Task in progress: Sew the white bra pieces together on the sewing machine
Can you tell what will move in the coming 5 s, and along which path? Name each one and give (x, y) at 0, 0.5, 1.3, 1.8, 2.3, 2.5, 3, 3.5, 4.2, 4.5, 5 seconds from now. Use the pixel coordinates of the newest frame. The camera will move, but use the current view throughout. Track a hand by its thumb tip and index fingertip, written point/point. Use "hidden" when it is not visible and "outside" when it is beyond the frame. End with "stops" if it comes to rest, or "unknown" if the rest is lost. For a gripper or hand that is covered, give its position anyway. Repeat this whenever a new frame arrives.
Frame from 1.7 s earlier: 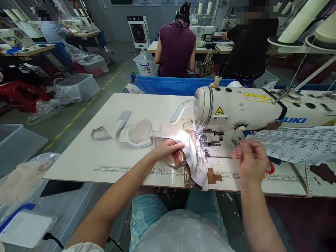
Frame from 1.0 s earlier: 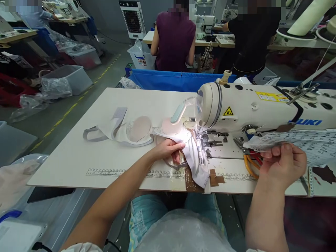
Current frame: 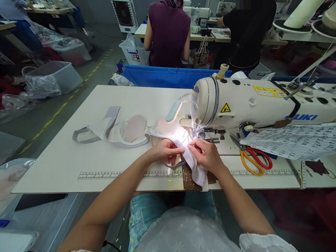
sewing needle with white thread: (188, 145) (195, 139) (187, 146) (185, 145) (187, 144) (188, 143) (187, 144) (185, 143) stops
left hand: (188, 151)/(177, 160) (187, 152)/(180, 161) (188, 150)/(177, 160) (185, 149)/(178, 161) (186, 147)/(179, 158) (186, 146)/(179, 157) (185, 146)/(178, 159) (182, 141)/(177, 147) (182, 141)/(181, 143) (182, 142)/(181, 144) (181, 139)/(180, 142)
right hand: (190, 146)/(190, 150) (198, 141)/(196, 145) (190, 150)/(187, 149) (185, 148)/(186, 150) (189, 147)/(188, 147) (190, 147)/(188, 147) (187, 148)/(187, 152) (186, 147)/(186, 150) (187, 144)/(185, 146) (187, 143)/(187, 148) (184, 146)/(185, 147)

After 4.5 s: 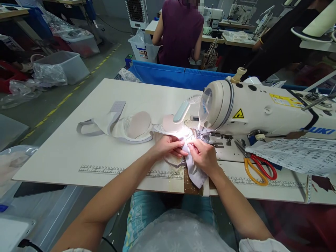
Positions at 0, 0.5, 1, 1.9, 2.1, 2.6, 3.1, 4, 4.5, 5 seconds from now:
sewing needle with white thread: (188, 143) (187, 145) (187, 143) (191, 139) (192, 139) (193, 137) (193, 137) (188, 141) stops
left hand: (186, 144)/(185, 146) (186, 141)/(184, 143) (187, 143)/(182, 144) (190, 146)/(184, 148) (191, 147)/(185, 150) (190, 145)/(182, 147) (185, 137)/(180, 141) (187, 139)/(180, 145) (188, 141)/(185, 146) (187, 142)/(181, 146)
right hand: (191, 145)/(190, 150) (188, 148)/(189, 149) (187, 146)/(188, 150) (193, 141)/(191, 144) (193, 141)/(191, 144) (197, 142)/(193, 136) (193, 144)/(192, 140) (188, 144)/(189, 148) (190, 141)/(190, 146) (191, 141)/(190, 144)

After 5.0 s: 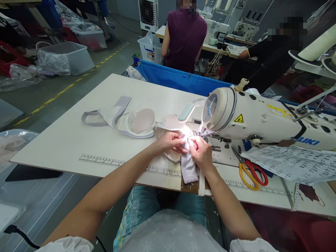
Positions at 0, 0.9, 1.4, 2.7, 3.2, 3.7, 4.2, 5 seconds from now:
sewing needle with white thread: (189, 139) (192, 144) (189, 144) (187, 145) stops
right hand: (192, 142)/(190, 145) (194, 148)/(192, 145) (191, 148)/(187, 146) (190, 149)/(185, 147) stops

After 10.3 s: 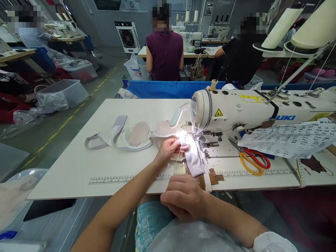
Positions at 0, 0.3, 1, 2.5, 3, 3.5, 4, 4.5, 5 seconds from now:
sewing needle with white thread: (169, 183) (164, 200) (127, 224) (188, 148) (186, 146) stops
right hand: (167, 202)/(162, 204) (156, 230)/(152, 231) outside (192, 152)/(189, 152) (189, 150)/(187, 151) stops

